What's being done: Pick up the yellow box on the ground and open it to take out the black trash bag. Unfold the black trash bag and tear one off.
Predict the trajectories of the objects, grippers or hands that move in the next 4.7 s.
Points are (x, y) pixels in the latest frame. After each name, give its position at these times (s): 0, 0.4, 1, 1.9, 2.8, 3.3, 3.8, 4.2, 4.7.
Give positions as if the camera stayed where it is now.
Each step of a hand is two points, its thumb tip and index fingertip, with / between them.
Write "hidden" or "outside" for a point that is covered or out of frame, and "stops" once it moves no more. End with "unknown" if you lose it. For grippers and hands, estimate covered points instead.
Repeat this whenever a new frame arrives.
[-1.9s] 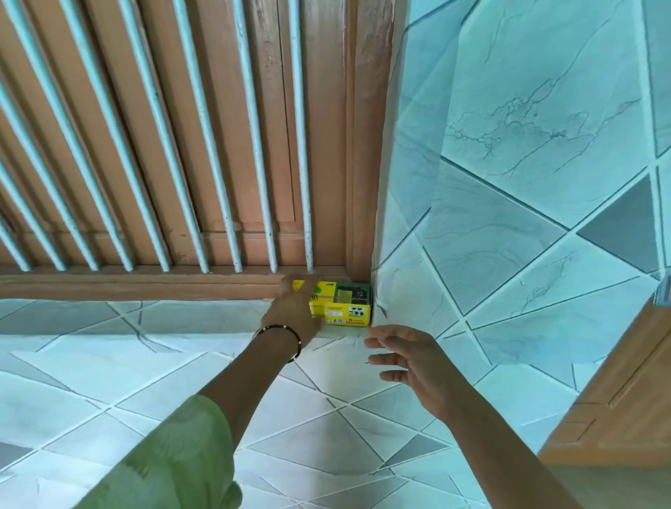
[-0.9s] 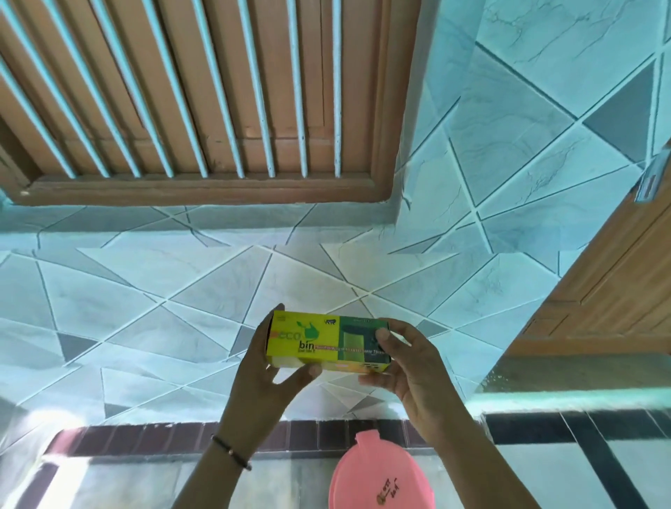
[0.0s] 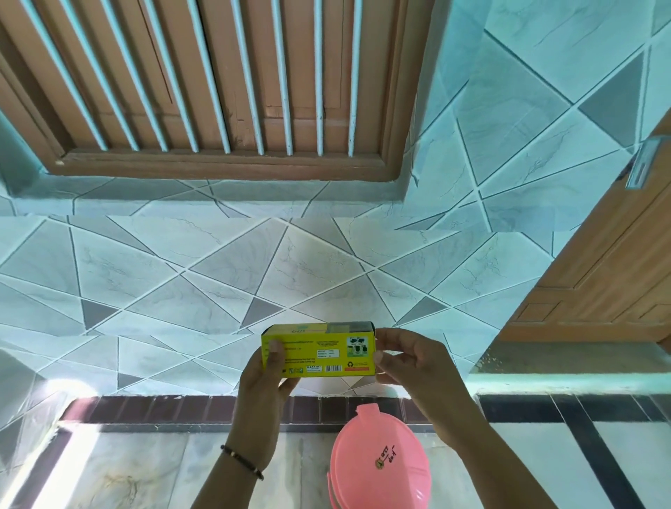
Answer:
yellow cardboard box: (319, 351) (347, 359) (324, 351) (342, 344) (310, 214) (327, 170) (332, 179) stops
roll of black trash bags: hidden hidden hidden (407, 343) (437, 296) (433, 299) (425, 307) (398, 327) (393, 358)
left hand: (288, 351)/(306, 337) (319, 346)/(330, 343) (293, 343)/(306, 347) (309, 322)/(320, 325) (278, 194)/(290, 206) (307, 153)/(313, 162) (329, 198)/(295, 186) (392, 326)/(395, 315) (404, 360)/(389, 356)
right hand: (374, 354)/(369, 337) (395, 357)/(390, 340) (414, 365)/(384, 329) (395, 369)/(392, 340) (461, 315)/(439, 303) (445, 315)/(445, 307) (448, 317)/(442, 310) (405, 344)/(412, 338) (387, 377)/(385, 356)

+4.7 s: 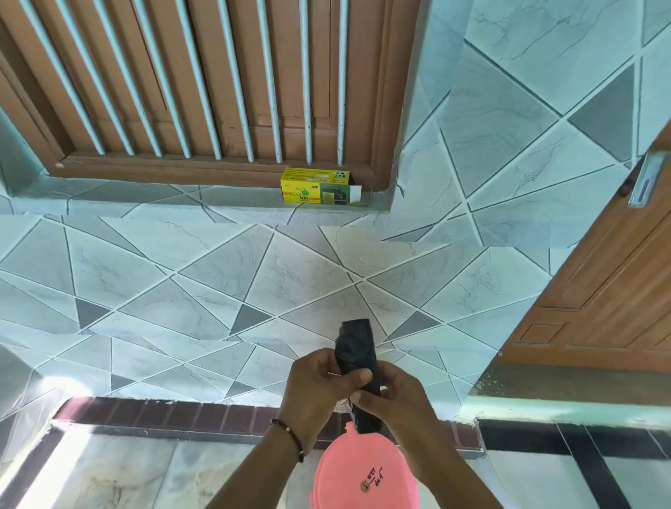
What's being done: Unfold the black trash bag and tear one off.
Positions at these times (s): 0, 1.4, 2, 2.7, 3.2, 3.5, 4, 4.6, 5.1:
roll of black trash bags: (360, 373) (383, 405) (387, 405) (386, 407) (430, 411) (424, 417) (411, 403) (445, 406) (402, 415)
left hand: (371, 375)/(357, 370) (353, 359)/(344, 371) (364, 374)/(368, 363) (354, 366)/(358, 359) (304, 339)/(293, 347) (329, 345)/(334, 338) (348, 349)/(338, 380) (295, 330)/(281, 360) (386, 367)/(377, 383)
right hand: (351, 392)/(351, 370) (364, 404)/(356, 386) (375, 390)/(364, 373) (379, 389)/(370, 375) (434, 405)/(396, 381) (409, 405)/(399, 402) (413, 387)/(381, 372) (448, 401)/(404, 375) (377, 391)/(361, 376)

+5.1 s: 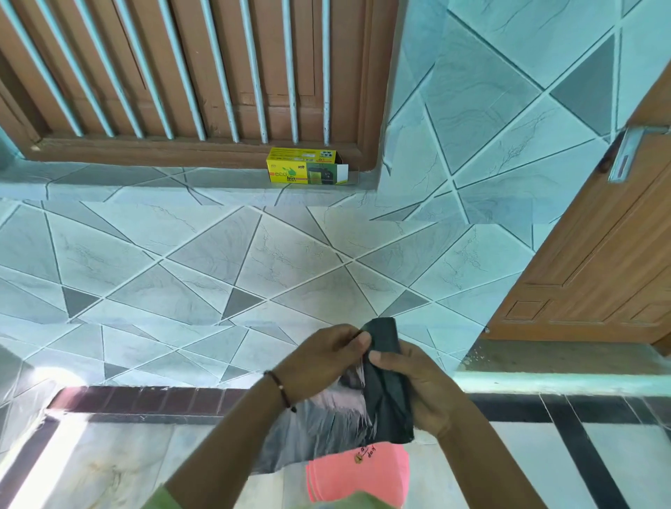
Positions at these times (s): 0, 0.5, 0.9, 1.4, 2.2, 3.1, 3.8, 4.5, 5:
roll of black trash bags: (389, 381) (425, 380) (424, 365) (381, 373) (438, 370) (384, 342) (375, 322) (371, 318) (388, 343)
left hand: (373, 336)/(366, 354) (344, 325)/(335, 335) (296, 307)/(290, 318) (374, 336)/(376, 326) (337, 315)/(325, 319) (351, 289)/(351, 304) (344, 271)/(344, 283) (333, 269)/(337, 278) (360, 301)/(354, 319)
right hand: (364, 359)/(349, 346) (417, 370)/(381, 349) (430, 366)/(393, 341) (367, 348)/(343, 341) (433, 358)/(394, 340) (370, 299)/(360, 309) (356, 270)/(356, 275) (352, 269)/(350, 275) (351, 282)/(351, 298)

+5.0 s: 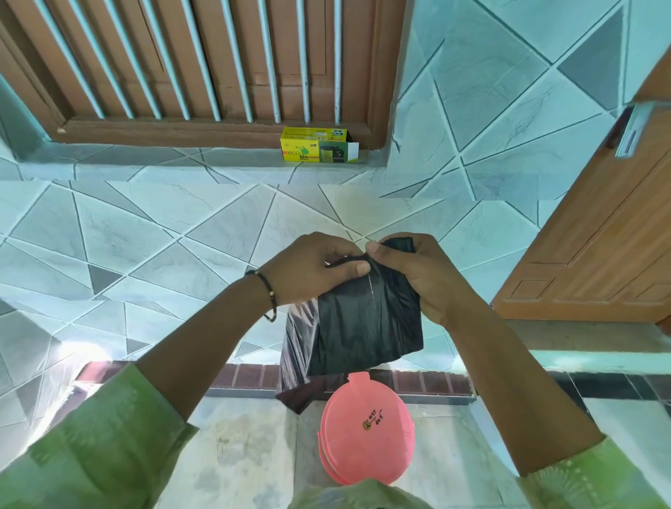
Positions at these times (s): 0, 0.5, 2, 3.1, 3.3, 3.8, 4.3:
roll of black trash bags: (397, 299) (395, 299) (448, 258) (427, 268) (427, 259) (391, 274) (366, 212)
single black trash bag: hidden hidden (271, 304) (338, 319) (360, 335) (377, 346) (317, 270)
left hand: (372, 262)/(367, 279) (363, 246)/(364, 270) (261, 221)/(273, 233) (337, 240)/(347, 259) (397, 265)/(392, 300) (359, 260)/(366, 278) (320, 185)/(321, 188)
right hand: (365, 245)/(365, 261) (372, 246)/(374, 251) (468, 216)/(471, 220) (449, 224)/(440, 233) (456, 229)/(444, 229) (413, 266)/(403, 268) (382, 211)/(381, 210)

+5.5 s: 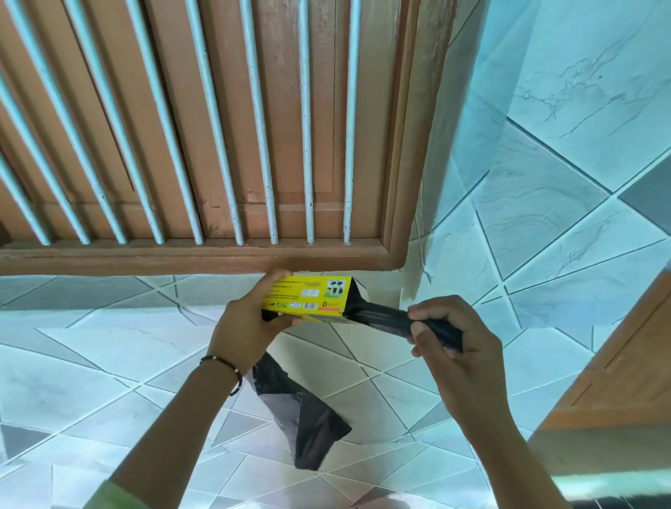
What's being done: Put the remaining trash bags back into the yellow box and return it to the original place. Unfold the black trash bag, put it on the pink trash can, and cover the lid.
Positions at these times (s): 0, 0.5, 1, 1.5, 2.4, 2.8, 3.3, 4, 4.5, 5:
yellow cardboard box: (308, 297) (309, 319) (313, 322) (327, 321) (329, 311) (340, 269) stops
roll of black trash bags: (404, 322) (385, 319) (360, 312) hidden hidden hidden hidden hidden hidden hidden
single black trash bag: (300, 412) (309, 451) (308, 448) (309, 448) (302, 443) (299, 377) (325, 381) outside outside outside
left hand: (300, 318)/(292, 274) (308, 344)/(292, 305) (315, 352)/(293, 310) (323, 346)/(302, 296) (320, 324)/(301, 279) (323, 274)/(297, 259) (320, 293)/(286, 264) outside outside outside
right hand: (416, 324)/(411, 318) (398, 326)/(419, 311) (380, 321)/(403, 293) (362, 325)/(366, 288) (342, 323)/(370, 276) (365, 271)/(378, 276) (371, 290)/(381, 270) (481, 497)/(465, 502) outside outside

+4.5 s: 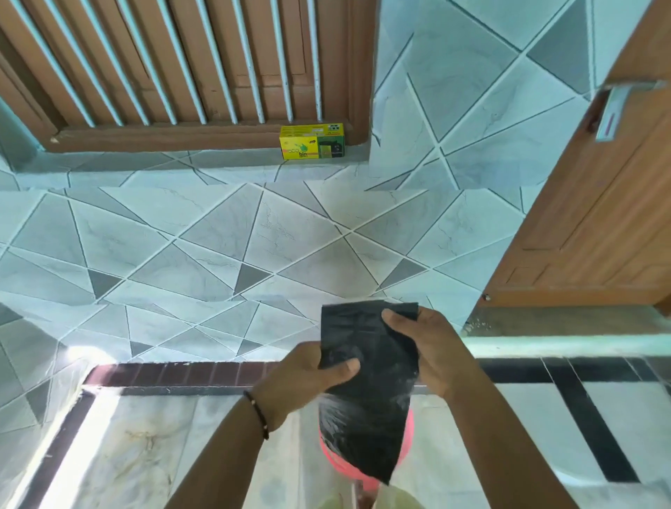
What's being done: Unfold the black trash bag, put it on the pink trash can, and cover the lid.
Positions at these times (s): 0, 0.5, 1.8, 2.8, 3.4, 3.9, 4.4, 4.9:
single black trash bag: (366, 386) (325, 500) (367, 461) (399, 420) (372, 423) (359, 409) (373, 371) (340, 364)
left hand: (360, 357)/(363, 353) (313, 437)/(331, 427) (357, 381)/(355, 412) (363, 375)/(354, 382) (302, 400)/(298, 403) (310, 353)/(313, 344) (246, 363)/(258, 347) (203, 333)/(198, 327)
right hand: (379, 314)/(371, 315) (355, 443)/(343, 445) (402, 398)/(419, 384) (413, 360)/(416, 370) (445, 368)/(460, 367) (384, 394)/(414, 329) (509, 357)/(478, 334) (503, 363)/(472, 316)

